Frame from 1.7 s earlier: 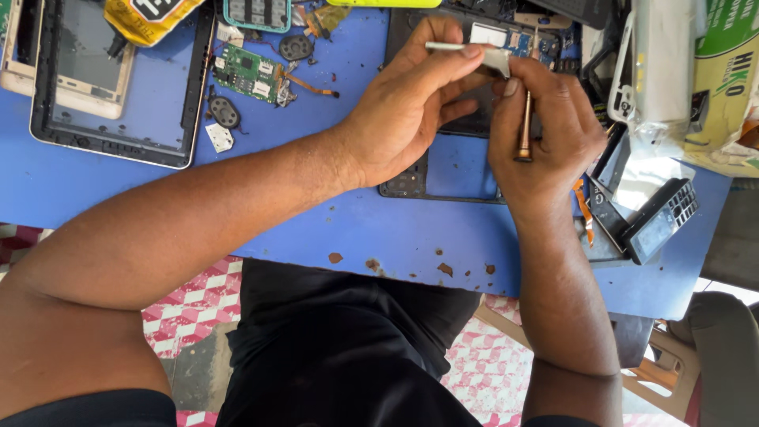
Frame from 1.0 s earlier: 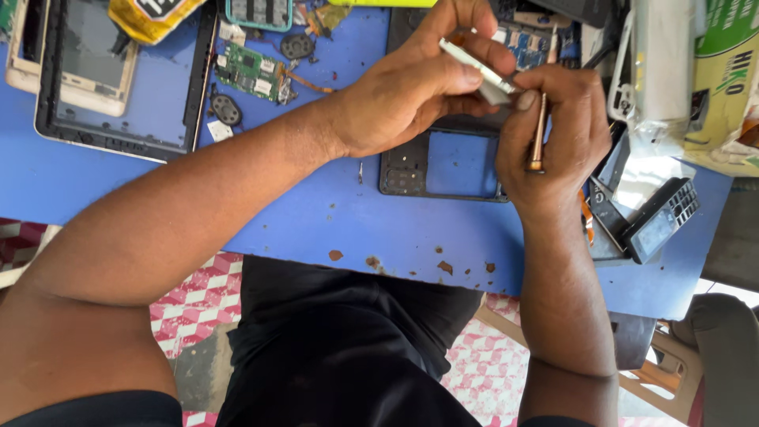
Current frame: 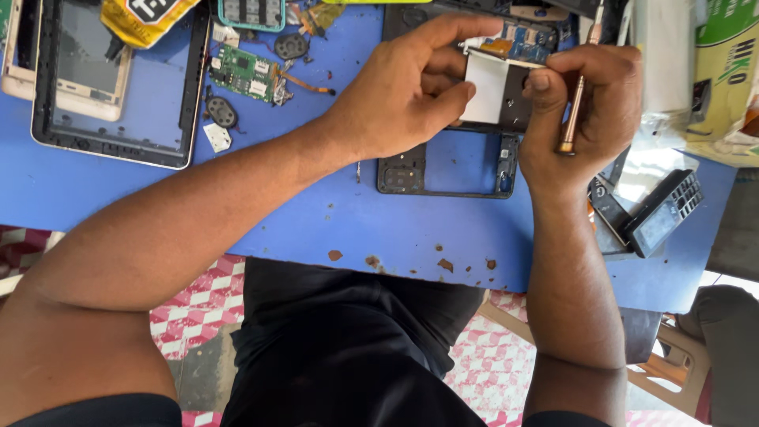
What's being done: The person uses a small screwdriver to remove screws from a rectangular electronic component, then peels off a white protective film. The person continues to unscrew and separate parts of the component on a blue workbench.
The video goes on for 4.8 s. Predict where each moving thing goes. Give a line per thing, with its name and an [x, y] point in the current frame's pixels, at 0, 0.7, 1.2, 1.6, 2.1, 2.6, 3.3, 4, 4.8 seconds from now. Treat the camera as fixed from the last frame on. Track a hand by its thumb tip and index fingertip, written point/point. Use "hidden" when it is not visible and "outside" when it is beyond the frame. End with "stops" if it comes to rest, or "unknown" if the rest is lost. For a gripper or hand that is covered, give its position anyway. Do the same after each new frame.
copper-coloured precision screwdriver: [580, 85] [576, 86] [572, 92] [523, 99] [514, 98] [530, 90] [637, 61] [585, 59] [541, 94]
small LCD screen with white backing film: [495, 74] [499, 89] [501, 30] [509, 34] [502, 32] [506, 24] [501, 60] [500, 86] [479, 56]
left hand: [467, 97]/[491, 27] [479, 119]/[460, 82] [472, 64]/[498, 15] [477, 76]/[498, 32] [473, 77]/[492, 27] [472, 79]/[492, 23] [477, 102]/[509, 33] [490, 112]/[512, 54] [475, 79]/[500, 13]
right hand: [534, 73]/[558, 71] [531, 72]/[557, 56] [561, 96]/[592, 54] [516, 80]/[520, 65] [510, 78]/[514, 65] [519, 73]/[522, 59] [611, 52]/[607, 33] [555, 57]/[553, 71] [535, 82]/[528, 65]

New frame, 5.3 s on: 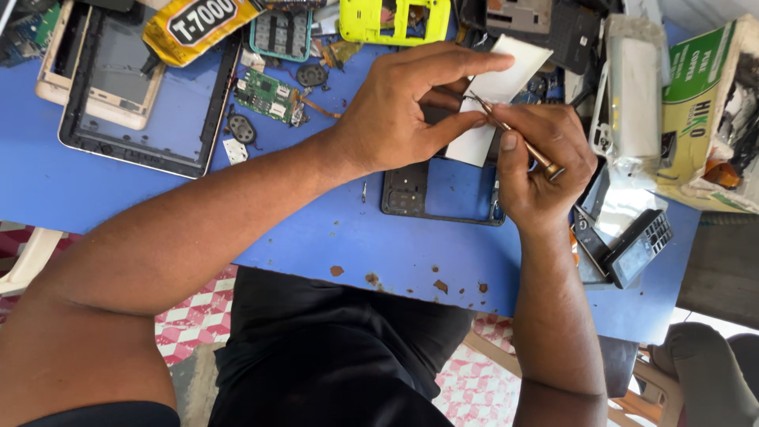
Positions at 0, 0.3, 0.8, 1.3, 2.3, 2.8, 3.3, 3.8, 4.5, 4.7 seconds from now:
copper-coloured precision screwdriver: [515, 134] [511, 135] [549, 113] [554, 126] [544, 124] [543, 142] [524, 153] [521, 129] [510, 134] [509, 135]
small LCD screen with white backing film: [489, 101] [486, 102] [483, 109] [494, 112] [485, 106] [486, 99] [465, 131] [468, 117] [471, 98] [473, 92]
left hand: [480, 122]/[506, 56] [477, 123]/[504, 60] [477, 131]/[498, 56] [483, 135]/[507, 62] [478, 102]/[479, 86] [477, 77]/[478, 62] [478, 84]/[476, 46] [466, 88]/[482, 65] [473, 83]/[480, 57] [478, 78]/[484, 54]
right hand: [510, 125]/[505, 109] [500, 124]/[496, 108] [545, 115]/[550, 88] [534, 98]/[558, 82] [513, 102]/[518, 93] [494, 132]/[507, 104] [483, 142]/[491, 119] [541, 133]/[507, 108] [483, 126]/[487, 115] [484, 125]/[490, 109]

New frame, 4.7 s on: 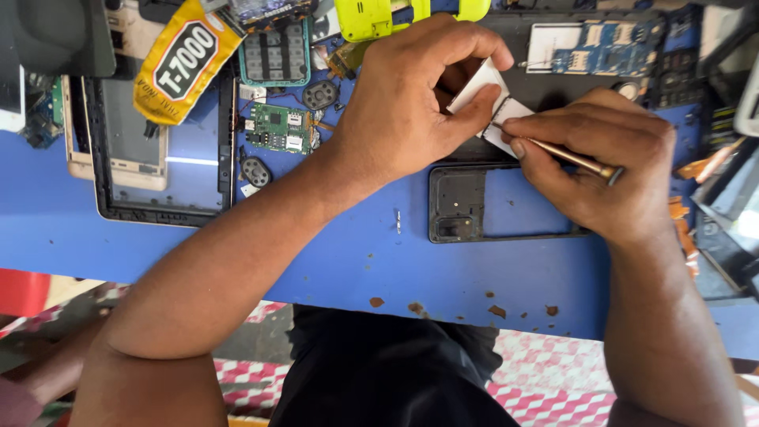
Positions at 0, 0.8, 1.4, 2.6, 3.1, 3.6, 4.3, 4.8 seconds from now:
copper-coloured precision screwdriver: [554, 149] [547, 144] [563, 133] [556, 122] [546, 144] [558, 135] [614, 117] [625, 139]
small LCD screen with white backing film: [492, 107] [480, 97] [488, 95] [490, 98] [488, 102] [485, 106] [539, 102] [547, 112]
left hand: [501, 83]/[501, 54] [483, 81]/[483, 55] [492, 78]/[495, 48] [488, 80]/[473, 75] unknown
right hand: [520, 135]/[524, 117] [525, 131]/[524, 117] [526, 124]/[530, 108] [529, 121]/[523, 105] [518, 126]/[520, 119] [541, 129]/[537, 123] [570, 131]/[598, 98] [578, 125]/[600, 101]

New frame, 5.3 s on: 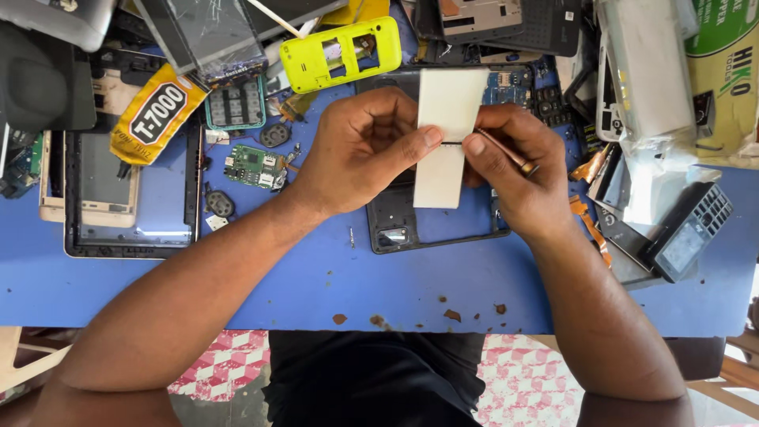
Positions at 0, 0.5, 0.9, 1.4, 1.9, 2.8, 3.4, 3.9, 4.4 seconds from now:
copper-coloured precision screwdriver: [500, 147] [505, 135] [490, 122] [501, 143] [507, 125] [475, 150] [533, 99] [526, 90] [567, 101]
small LCD screen with white backing film: [446, 135] [448, 124] [438, 135] [452, 119] [452, 142] [431, 124] [428, 122] [404, 134] [382, 144]
blue phone circuit board with attached display: [505, 85] [505, 85] [505, 85] [505, 85] [505, 85] [505, 85] [505, 85] [478, 103] [507, 95]
black device back cover: [409, 101] [409, 101] [409, 101] [409, 101] [409, 101] [409, 101] [409, 101] [434, 151] [436, 152]
left hand: [431, 141]/[428, 140] [430, 146]/[437, 104] [420, 120]/[433, 98] [426, 130]/[428, 109] [440, 151]/[440, 126] [421, 134]/[421, 107] [418, 132]/[412, 100] [392, 125]/[408, 106] [424, 143]/[420, 81]
right hand: [469, 140]/[466, 130] [476, 131]/[474, 118] [467, 141]/[473, 104] [464, 139]/[473, 136] [479, 127]/[485, 121] [466, 137]/[455, 109] [503, 95]/[500, 78] [473, 124]/[491, 73] [524, 85]/[529, 66]

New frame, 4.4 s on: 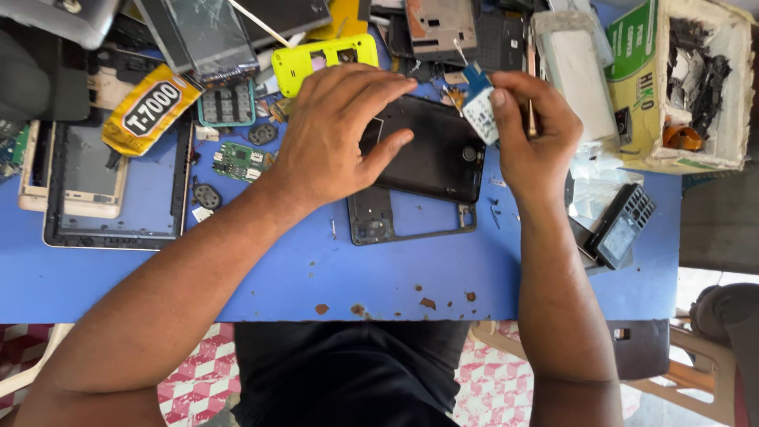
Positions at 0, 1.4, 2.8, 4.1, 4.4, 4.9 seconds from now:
copper-coloured precision screwdriver: [531, 107] [488, 102] [457, 160] [451, 156] [444, 151] [469, 130]
small LCD screen with white backing film: [372, 135] [361, 157] stops
blue phone circuit board with attached display: [480, 104] [426, 125] [397, 117] stops
black device back cover: [421, 142] [371, 148] stops
left hand: [410, 136]/[408, 79] [378, 100]/[380, 53] [402, 129]/[397, 113] [398, 128]/[393, 122] [400, 127]/[397, 109] [400, 130]/[396, 84]
right hand: [496, 92]/[499, 76] [450, 123]/[463, 96] [437, 141]/[442, 130] [430, 139]/[433, 130] [426, 136]/[428, 125] [446, 127]/[444, 105]

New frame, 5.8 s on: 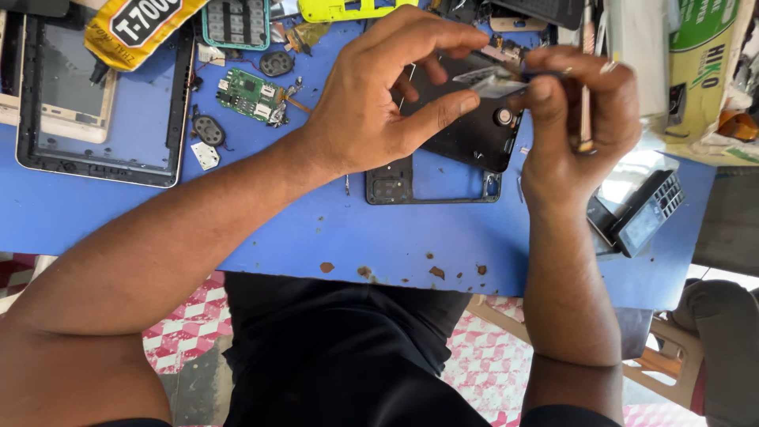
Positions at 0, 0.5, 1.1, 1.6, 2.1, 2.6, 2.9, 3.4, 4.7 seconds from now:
copper-coloured precision screwdriver: [587, 83] [564, 95] [541, 85] [559, 92] [571, 85] [512, 108] [533, 104] [534, 102] [543, 101]
blue phone circuit board with attached display: [504, 81] [489, 89] [474, 95] [461, 97] [462, 51] [451, 67] stops
left hand: [477, 116]/[484, 35] [466, 87]/[477, 86] [466, 110]/[482, 79] [457, 103]/[454, 71] [450, 89]/[448, 37] [446, 79]/[445, 57] [452, 84]/[453, 80] [466, 82]/[467, 78] [456, 87]/[459, 72]
right hand: [538, 82]/[555, 73] [546, 91]/[543, 57] [496, 99]/[524, 61] [500, 90]/[539, 59] [531, 103]/[540, 54] [492, 94]/[505, 74] [516, 99]/[522, 74] [532, 100]/[523, 74] [539, 95]/[537, 69]

